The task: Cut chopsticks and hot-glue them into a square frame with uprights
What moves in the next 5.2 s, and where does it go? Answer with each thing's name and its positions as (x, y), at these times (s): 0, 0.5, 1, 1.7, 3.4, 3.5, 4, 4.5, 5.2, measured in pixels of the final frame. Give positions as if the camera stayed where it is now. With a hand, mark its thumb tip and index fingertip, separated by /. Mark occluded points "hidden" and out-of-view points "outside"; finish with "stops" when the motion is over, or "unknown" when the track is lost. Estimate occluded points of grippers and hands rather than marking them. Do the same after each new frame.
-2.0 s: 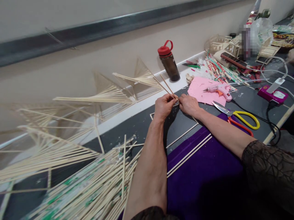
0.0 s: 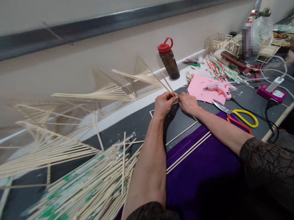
wooden chopstick: (163, 84) (163, 85) (163, 85) (163, 85) (164, 86) (164, 86) (170, 89) stops
left hand: (177, 98)/(177, 97) (177, 98)/(178, 97) (177, 98)/(178, 97) (177, 98)/(177, 97) (178, 102)/(177, 100) (177, 102)/(178, 100) (165, 100)/(169, 97) (145, 113)/(151, 109) (157, 133)/(157, 130)
right hand: (180, 100)/(179, 101) (180, 100)/(179, 100) (180, 100)/(179, 100) (179, 100)/(179, 100) (182, 98)/(179, 96) (184, 99)/(180, 97) (182, 93)/(178, 95) (182, 84)/(182, 88) (179, 121)/(178, 124)

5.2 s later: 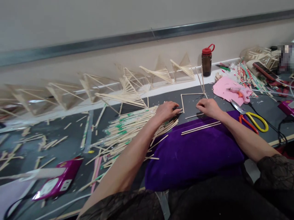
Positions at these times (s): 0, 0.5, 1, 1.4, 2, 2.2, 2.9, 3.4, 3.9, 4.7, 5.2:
wooden chopstick: hidden hidden (178, 119) (178, 119) (178, 118) (178, 119) (179, 119) (179, 119) (172, 118) (163, 116) (163, 116)
left hand: (179, 110)/(180, 109) (169, 113)/(170, 111) (180, 95)/(184, 92) (181, 97)/(184, 96) (181, 98)/(184, 96) (181, 99)/(184, 97) (181, 99)/(184, 96) (183, 123)/(183, 124) (167, 115)/(166, 116) (156, 152)/(157, 141) (132, 171)/(137, 157)
right hand: (198, 106)/(196, 109) (199, 108)/(197, 110) (193, 115)/(194, 113) stops

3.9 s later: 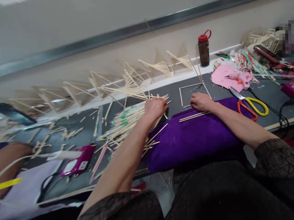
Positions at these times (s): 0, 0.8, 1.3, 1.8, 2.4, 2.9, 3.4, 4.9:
wooden chopstick: (171, 108) (161, 107) stops
left hand: (166, 106)/(165, 107) (153, 137)/(156, 128) (136, 156)/(140, 145) (135, 150)/(138, 136) (180, 96)/(183, 93) (182, 99)/(181, 96) stops
right hand: (192, 104)/(192, 105) (193, 104)/(193, 104) (192, 104)/(192, 105) (192, 104)/(192, 105) (192, 104)/(192, 105) (192, 104)/(192, 104) (192, 104)/(192, 105) (199, 94)/(198, 96)

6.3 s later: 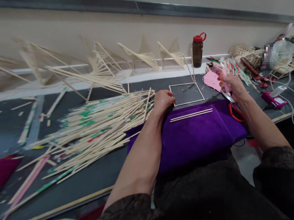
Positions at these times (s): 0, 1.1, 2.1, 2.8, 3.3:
pink hot glue gun: (221, 72) (209, 69) (203, 78) (199, 80) (199, 79)
left hand: (173, 100)/(173, 96) (151, 74)/(151, 78) (140, 69)/(144, 75) (167, 87)/(165, 79) (183, 102)/(177, 104)
right hand: (220, 75)/(221, 81) (203, 74)/(206, 72) (199, 84)/(203, 81) (197, 88)/(201, 84) (198, 87)/(201, 83)

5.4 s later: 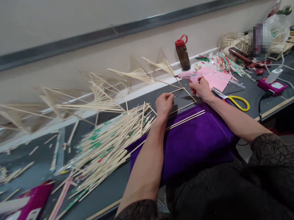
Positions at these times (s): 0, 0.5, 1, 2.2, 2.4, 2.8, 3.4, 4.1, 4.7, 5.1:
pink hot glue gun: hidden (199, 63) (198, 68) (195, 75) (194, 76) (193, 78) (193, 78) (194, 75) (195, 73) (192, 71)
wooden chopstick: (166, 83) (166, 83) (166, 83) (169, 95) (169, 95) (164, 95) (167, 97) (154, 95) (166, 86) (164, 85)
left hand: (173, 96)/(174, 97) (144, 95)/(142, 95) (167, 120)/(170, 119) (158, 101)/(159, 100) (156, 104)/(158, 103) (152, 88)/(153, 93) (153, 104)/(155, 105) (145, 93)/(145, 94) (153, 90)/(150, 89) (166, 84)/(164, 86)

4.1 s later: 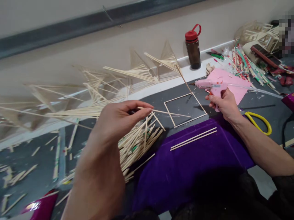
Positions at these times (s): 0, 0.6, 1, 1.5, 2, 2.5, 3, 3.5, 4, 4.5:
pink hot glue gun: (212, 86) (214, 86) (211, 84) (215, 82) (209, 90) (207, 92) stops
wooden chopstick: (164, 112) (179, 105) (178, 103) (153, 97) (143, 98) (136, 99) stops
left hand: (153, 109)/(152, 108) (164, 109)/(160, 106) (181, 105)/(177, 103) (171, 92)/(171, 94) (165, 92)/(163, 94) (162, 93)/(163, 95) stops
right hand: (206, 96)/(211, 90) (208, 94)/(210, 92) (206, 98)/(208, 93) (214, 90)/(212, 89) (208, 96)/(208, 101) (205, 98)/(207, 105) (205, 99)/(209, 106) (205, 98)/(209, 105) (205, 99)/(211, 109) (205, 99)/(210, 107)

